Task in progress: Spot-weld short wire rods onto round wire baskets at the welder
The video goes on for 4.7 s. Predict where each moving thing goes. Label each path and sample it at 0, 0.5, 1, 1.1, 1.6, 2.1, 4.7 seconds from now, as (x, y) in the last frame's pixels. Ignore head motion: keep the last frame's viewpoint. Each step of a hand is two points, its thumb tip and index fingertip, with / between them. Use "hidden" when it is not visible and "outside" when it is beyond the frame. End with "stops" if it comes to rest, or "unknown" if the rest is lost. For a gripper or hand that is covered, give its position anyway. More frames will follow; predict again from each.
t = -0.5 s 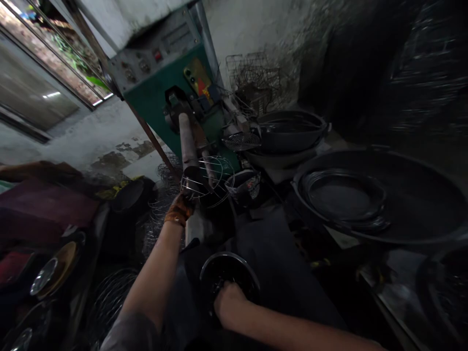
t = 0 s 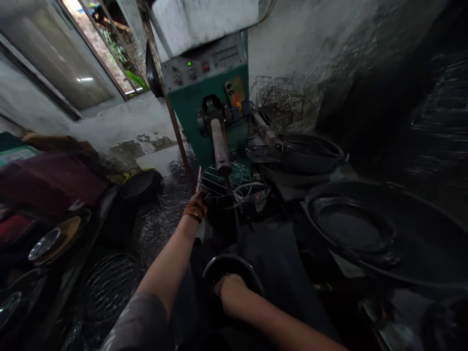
round wire basket: (223, 183) (222, 186) (220, 190) (221, 191) (221, 191) (220, 193) hidden
short wire rod: hidden (227, 274) (231, 212) (231, 212) (234, 210) (234, 208) hidden
right hand: (226, 304)/(220, 303) (231, 282)/(226, 278) (226, 211)/(233, 213) (225, 213)/(232, 214) (229, 211)/(234, 214) (229, 209)/(234, 210) (233, 314)/(225, 306)

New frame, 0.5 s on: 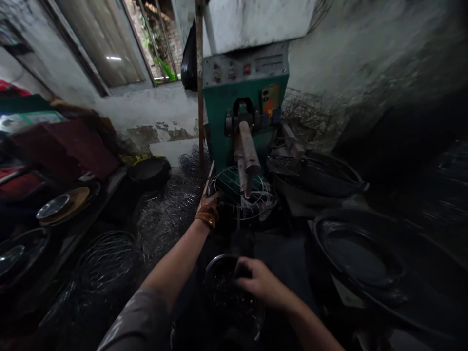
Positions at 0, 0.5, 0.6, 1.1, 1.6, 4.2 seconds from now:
short wire rod: (235, 273) (247, 214) (246, 214) (248, 213) (248, 211) hidden
right hand: (240, 281)/(234, 276) (243, 212)/(248, 216) (241, 214)/(246, 216) (244, 213)/(246, 216) (244, 211)/(247, 213) (230, 312)/(222, 303)

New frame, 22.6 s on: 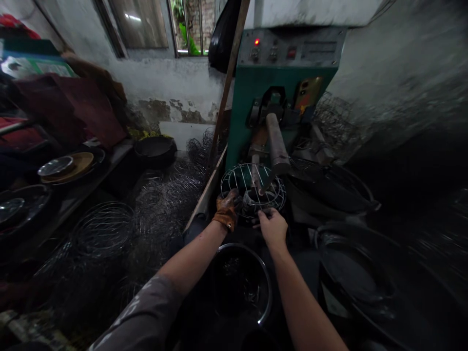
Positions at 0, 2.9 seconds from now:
left hand: (238, 189)/(231, 192) (235, 179)/(228, 179)

